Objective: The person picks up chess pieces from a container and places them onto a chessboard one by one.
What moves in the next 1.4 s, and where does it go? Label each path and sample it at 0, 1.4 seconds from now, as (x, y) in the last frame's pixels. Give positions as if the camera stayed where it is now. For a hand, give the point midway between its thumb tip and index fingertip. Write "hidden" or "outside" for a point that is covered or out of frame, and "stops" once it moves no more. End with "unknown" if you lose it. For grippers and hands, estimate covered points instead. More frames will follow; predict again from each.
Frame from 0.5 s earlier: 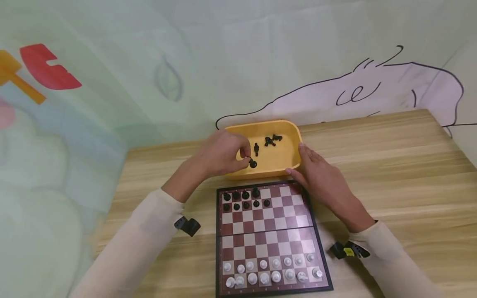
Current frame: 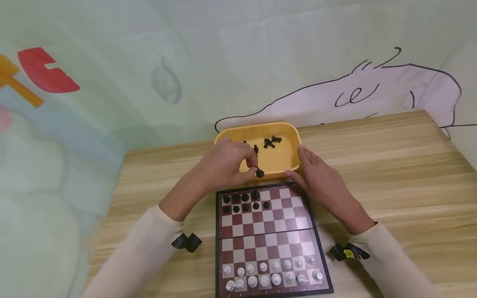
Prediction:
black chess king: (259, 172) (266, 196)
left hand: (245, 169) (256, 191)

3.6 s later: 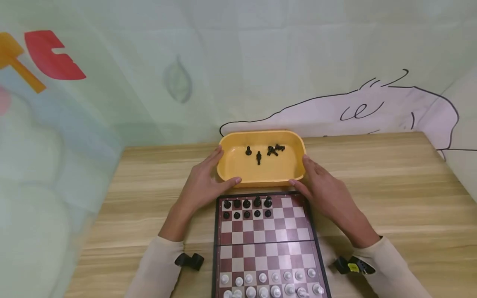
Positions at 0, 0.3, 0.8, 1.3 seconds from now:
right hand: (289, 168) (287, 169) (272, 157) (252, 159)

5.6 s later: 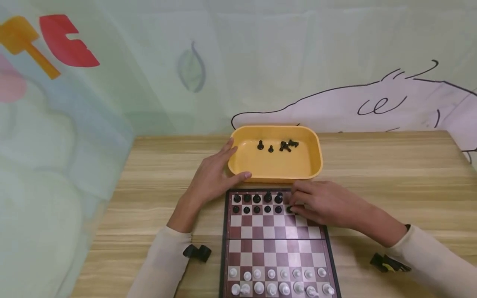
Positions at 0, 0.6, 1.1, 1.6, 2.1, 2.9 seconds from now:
right hand: (281, 206) (280, 207) (281, 207) (282, 200) (278, 167) (256, 143)

